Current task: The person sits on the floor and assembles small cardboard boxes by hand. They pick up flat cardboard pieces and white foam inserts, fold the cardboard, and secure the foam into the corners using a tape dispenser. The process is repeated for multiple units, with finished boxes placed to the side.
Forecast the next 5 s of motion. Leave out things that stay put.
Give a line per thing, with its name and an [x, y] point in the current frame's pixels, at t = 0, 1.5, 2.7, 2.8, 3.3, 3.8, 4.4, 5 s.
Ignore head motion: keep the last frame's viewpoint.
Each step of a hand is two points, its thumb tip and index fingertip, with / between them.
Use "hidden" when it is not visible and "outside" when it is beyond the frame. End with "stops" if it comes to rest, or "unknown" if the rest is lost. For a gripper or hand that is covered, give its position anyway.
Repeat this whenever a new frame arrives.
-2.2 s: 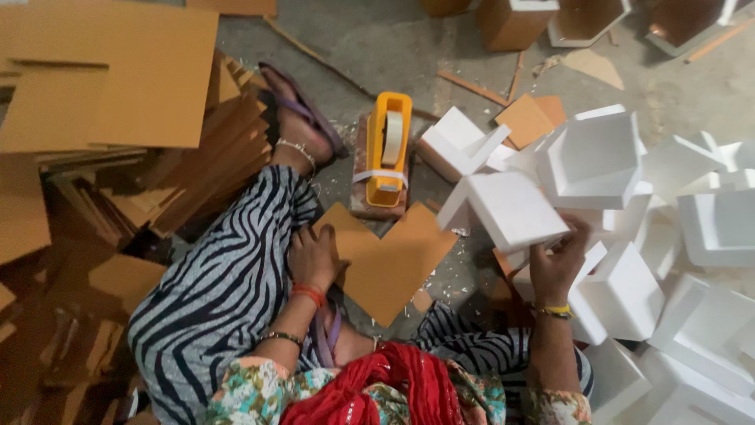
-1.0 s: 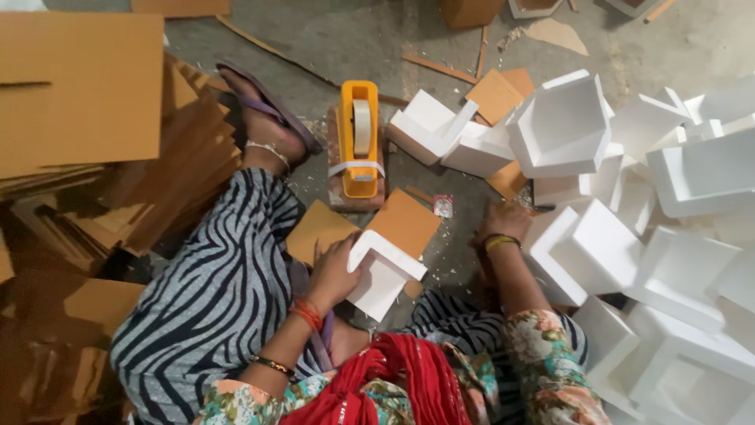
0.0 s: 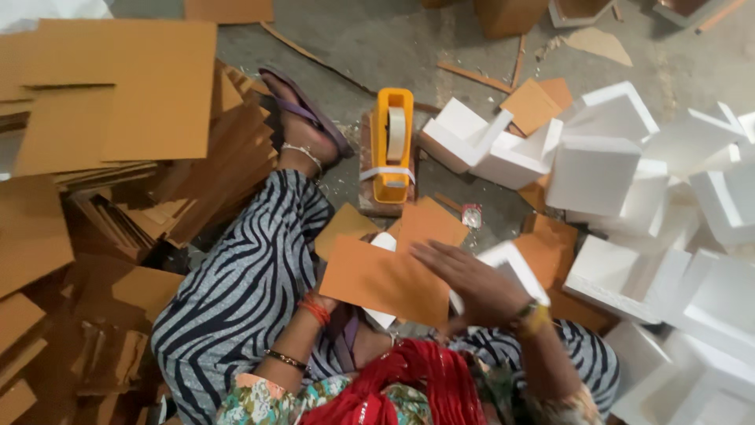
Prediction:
white foam corner piece: [382, 246] [395, 260] [369, 226] [373, 225] [375, 222] [380, 220] [379, 223] [388, 248]
tan L-shaped cardboard sheet: [425, 224] [425, 224] hidden hidden [384, 234] [385, 233] [386, 235] [393, 242]
orange L-shaped cardboard liner: [383, 281] [391, 293] [367, 270] [371, 268] [375, 268] [375, 265] [376, 265] [383, 281]
left hand: [353, 259]/[365, 247] [377, 269]/[379, 225] [373, 235]/[373, 213] [370, 231]/[370, 212] [372, 228]/[371, 209] [359, 231]/[374, 207] [357, 235]/[373, 208] [362, 254]/[386, 235]
right hand: [441, 349]/[414, 249] [524, 264]/[538, 234] [396, 214]/[386, 218] [409, 190]/[405, 192] [394, 245]/[395, 256] [397, 271]/[409, 272] [431, 244]/[434, 242] [400, 231]/[398, 230]

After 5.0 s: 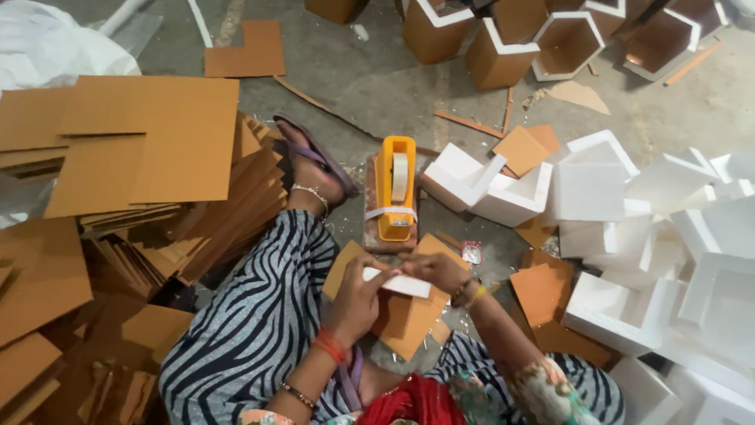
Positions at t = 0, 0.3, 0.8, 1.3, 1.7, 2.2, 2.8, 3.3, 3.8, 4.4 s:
white foam corner piece: [398, 283] [401, 310] [380, 271] [389, 265] [399, 263] [405, 266] [424, 316] [378, 267] [403, 266] [409, 259]
tan L-shaped cardboard sheet: [400, 277] [404, 280] [353, 277] hidden hidden hidden [398, 281] hidden hidden hidden
orange L-shaped cardboard liner: [393, 316] [387, 329] [393, 302] [383, 305] [387, 308] [393, 309] [408, 339] [387, 303] [390, 307] [396, 302]
left hand: [373, 290]/[398, 270] [373, 307]/[404, 300] [346, 259]/[350, 252] [392, 273]/[392, 250] [396, 272]/[397, 250] [398, 275]/[402, 255] [407, 313]/[421, 305] [371, 264]/[365, 246] [400, 268]/[398, 252] [398, 260]/[399, 249]
right hand: [407, 266]/[405, 265] [428, 272]/[419, 267] [411, 278]/[414, 250] [419, 202]/[413, 203] [413, 279]/[416, 292] [419, 247]/[411, 241] [431, 289]/[426, 273] [400, 280]/[402, 257] [409, 198]/[412, 207] [410, 277]/[423, 259]

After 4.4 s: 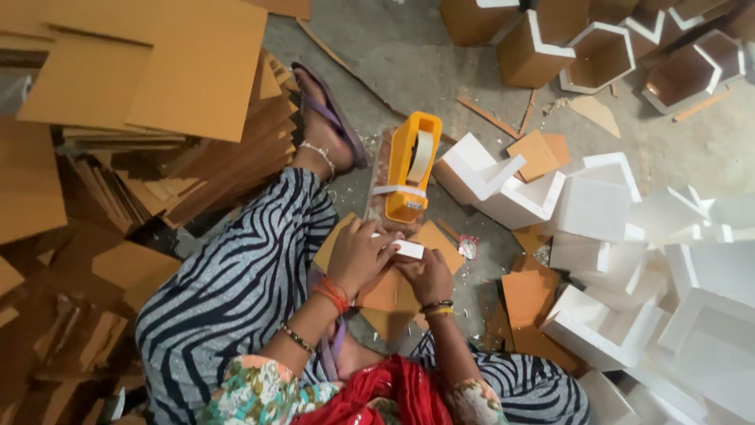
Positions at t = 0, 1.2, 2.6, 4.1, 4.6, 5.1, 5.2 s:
white foam corner piece: [403, 249] [440, 290] [386, 256] hidden hidden hidden hidden
orange L-shaped cardboard liner: [382, 289] [404, 320] hidden hidden hidden hidden hidden
white foam corner piece: [475, 169] [475, 169] [475, 169] [475, 169] [483, 157] [434, 310] [414, 313]
left hand: [397, 248]/[400, 238] [391, 280]/[382, 250] [412, 273]/[395, 242] [384, 282]/[380, 266] [370, 266]/[367, 260] [356, 275]/[342, 233] [355, 273]/[343, 234]
right hand: [398, 266]/[415, 251] [474, 284]/[446, 258] [421, 231]/[430, 234] [693, 81]/[721, 36] [480, 199]/[470, 171] [440, 300]/[457, 278] [415, 294]/[433, 277]

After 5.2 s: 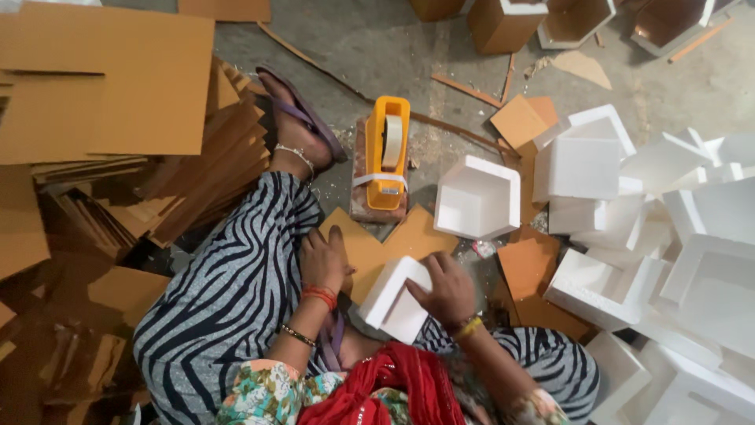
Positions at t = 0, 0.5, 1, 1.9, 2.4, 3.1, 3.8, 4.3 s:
white foam corner piece: [398, 299] [400, 282] [392, 286] [386, 247] [389, 263] [395, 280] [363, 244] [361, 235]
orange L-shaped cardboard liner: [527, 267] [527, 267] [527, 248] [374, 291] [376, 318] [385, 315] [365, 282] [354, 280]
left hand: [352, 266]/[334, 229] [385, 290]/[379, 251] [368, 275]/[371, 245] [368, 268]/[368, 254] [383, 269]/[378, 236] [365, 292]/[380, 254] [336, 266]/[325, 222] [369, 245]/[362, 225]
right hand: [409, 279]/[425, 259] [396, 273]/[408, 252] [490, 279]/[516, 241] [390, 313]/[378, 266] [396, 348]/[378, 323] [418, 319]/[412, 322] [389, 264]/[394, 237] [403, 180]/[396, 182]

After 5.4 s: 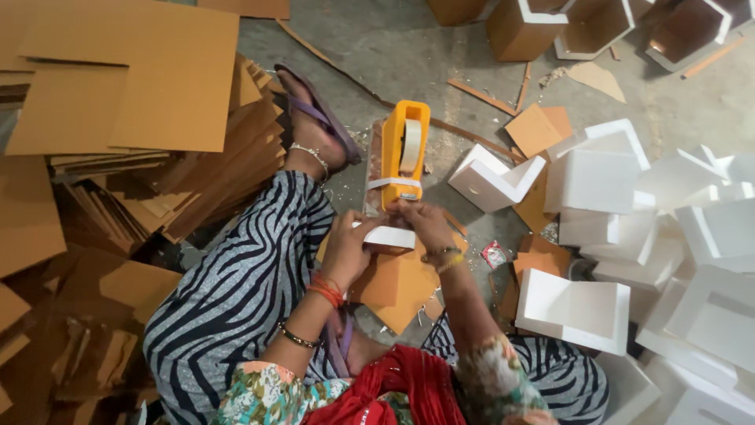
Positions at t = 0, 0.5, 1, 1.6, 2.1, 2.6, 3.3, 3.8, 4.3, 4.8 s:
white foam corner piece: [387, 236] [410, 292] [371, 250] [392, 234] [395, 237] [401, 242] [388, 239] [400, 233] stops
orange L-shaped cardboard liner: [377, 281] [390, 312] [386, 286] [376, 278] [378, 280] [384, 279] stops
left hand: [374, 245]/[384, 222] [398, 289]/[411, 273] [379, 247]/[370, 224] [384, 247]/[387, 224] [382, 243]/[390, 222] [387, 247]/[399, 239] [374, 246]/[366, 223] [396, 245]/[396, 223] [396, 243]/[393, 219] [392, 251]/[397, 227]
right hand: [401, 204]/[391, 208] [428, 256]/[421, 243] [387, 257]/[388, 231] [416, 217]/[418, 227] [393, 253]/[414, 233] [408, 225]/[404, 227] [410, 248]/[418, 228] [426, 176]/[421, 179] [412, 255]/[412, 262] [419, 224]/[410, 216]

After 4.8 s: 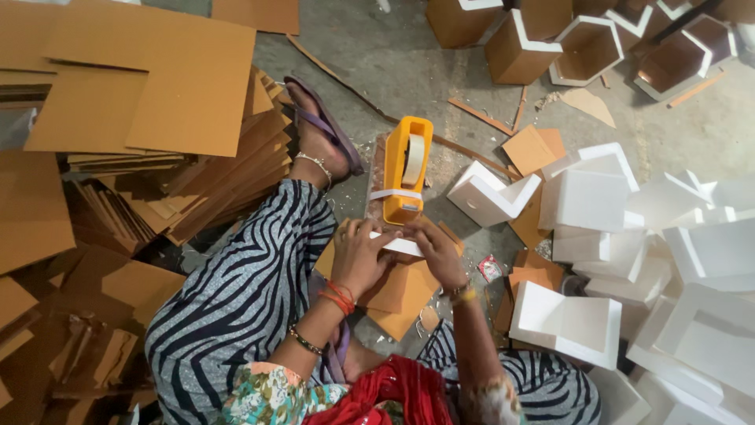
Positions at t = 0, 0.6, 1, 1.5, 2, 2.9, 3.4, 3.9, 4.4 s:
white foam corner piece: [399, 246] [414, 304] [398, 279] [373, 258] [377, 255] [378, 258] [398, 281] hidden hidden
tan L-shaped cardboard sheet: hidden [408, 271] [428, 301] [405, 276] [400, 285] [410, 284] [411, 331] [507, 332] hidden
orange L-shaped cardboard liner: [387, 287] [395, 324] [372, 294] hidden hidden hidden hidden hidden hidden
left hand: [391, 258]/[397, 235] [405, 301]/[423, 292] [374, 275]/[363, 234] [384, 255]/[379, 234] [388, 256]/[385, 234] [403, 272]/[386, 241] [406, 334]/[413, 272] [406, 321]/[411, 271] [375, 274]/[375, 268]
right hand: [417, 234]/[408, 225] [430, 272]/[420, 263] [448, 275]/[435, 260] [413, 184]/[418, 186] [406, 244]/[406, 246] [394, 214]/[397, 226] [423, 293]/[418, 266] [507, 279]/[501, 275] [558, 284]/[552, 248]

